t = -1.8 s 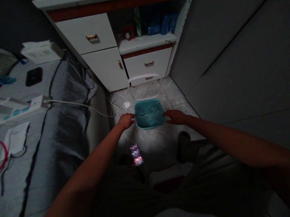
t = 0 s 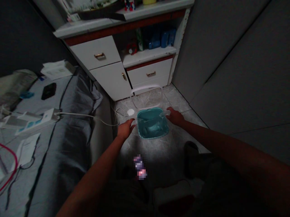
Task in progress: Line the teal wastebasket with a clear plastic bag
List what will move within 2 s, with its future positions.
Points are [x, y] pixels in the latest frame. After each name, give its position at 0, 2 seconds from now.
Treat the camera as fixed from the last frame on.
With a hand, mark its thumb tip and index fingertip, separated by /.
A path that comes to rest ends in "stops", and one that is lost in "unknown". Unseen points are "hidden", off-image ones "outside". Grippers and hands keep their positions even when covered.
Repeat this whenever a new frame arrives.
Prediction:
left hand: [135, 125]/[134, 119] [130, 103]/[132, 105]
right hand: [166, 116]/[167, 110] [166, 103]/[166, 104]

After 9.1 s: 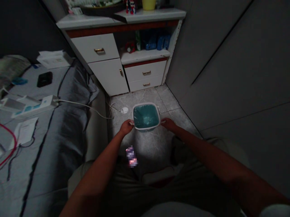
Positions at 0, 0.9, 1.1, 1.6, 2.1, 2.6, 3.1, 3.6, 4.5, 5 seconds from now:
clear plastic bag: [146, 116] [146, 116] [146, 116] [146, 116] [146, 116] [146, 116] [146, 116] [146, 117] [146, 120] [156, 136]
white hinged wastebasket rim: [146, 117] [145, 115] [145, 115] [146, 115] [142, 97] [143, 90] stops
left hand: [133, 126]/[134, 124] [127, 101]/[122, 88] [133, 110]/[130, 112] [129, 130]/[130, 130] [131, 130]/[134, 122] [131, 128]/[133, 122] [129, 124]/[131, 119] [127, 128]/[129, 122] [113, 122]/[111, 123] [101, 156]/[85, 165]
right hand: [161, 123]/[160, 121] [161, 101]/[160, 90] [155, 119]/[154, 120] [155, 129]/[154, 131] [152, 91]/[149, 94] [152, 88]/[149, 80] [156, 89]/[154, 83] [163, 119]/[159, 119] [178, 117]/[169, 112] [212, 145]/[199, 135]

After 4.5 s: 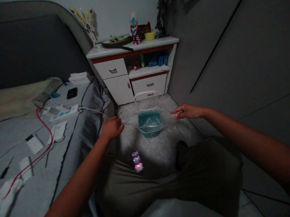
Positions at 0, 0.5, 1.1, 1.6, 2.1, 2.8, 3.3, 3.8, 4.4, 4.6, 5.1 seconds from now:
clear plastic bag: [150, 122] [156, 131] [154, 146] stops
white hinged wastebasket rim: [146, 101] [146, 101] [146, 101] [146, 101] [146, 101] [147, 100] [150, 120] [150, 120] [149, 117] stops
left hand: [123, 124]/[121, 125] [117, 143]/[106, 149] [124, 135]/[121, 139] [132, 134]/[131, 135] [135, 131]/[134, 132] [139, 127]/[139, 126] [136, 123]/[138, 123] [142, 119]/[136, 125] [119, 90]/[127, 103] [120, 92]/[125, 103] [133, 117]/[134, 119]
right hand: [176, 119]/[169, 115] [202, 137]/[193, 132] [185, 129]/[188, 129] [178, 128]/[179, 128] [176, 126]/[177, 126] [158, 99]/[158, 95] [164, 122]/[162, 122] [161, 120]/[163, 122] [168, 82]/[166, 95] [165, 83]/[165, 94] [158, 128]/[160, 129]

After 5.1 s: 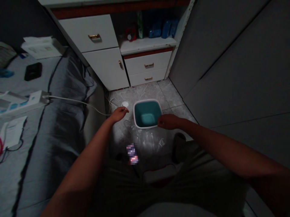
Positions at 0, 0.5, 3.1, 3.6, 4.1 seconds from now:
clear plastic bag: [151, 140] [151, 140] [149, 140] [149, 133] [149, 119]
white hinged wastebasket rim: [148, 113] [148, 114] [145, 87] stops
left hand: [126, 111]/[127, 113] [127, 122]/[128, 124] [121, 133]/[121, 135] unknown
right hand: [157, 125]/[160, 126] [157, 129]/[158, 131] [176, 140]/[176, 137] unknown

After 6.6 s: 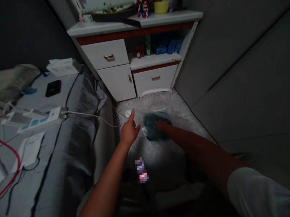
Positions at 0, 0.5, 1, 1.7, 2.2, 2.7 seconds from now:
left hand: [139, 126]/[132, 109] [138, 127]/[140, 123] [136, 126]/[139, 121] [143, 132]/[144, 132] [140, 141]/[142, 141] [140, 142]/[143, 143]
right hand: [157, 133]/[154, 124] [152, 134]/[148, 132] [167, 125]/[164, 127] [179, 135]/[178, 135] [182, 140]/[181, 140] [180, 138]/[179, 139]

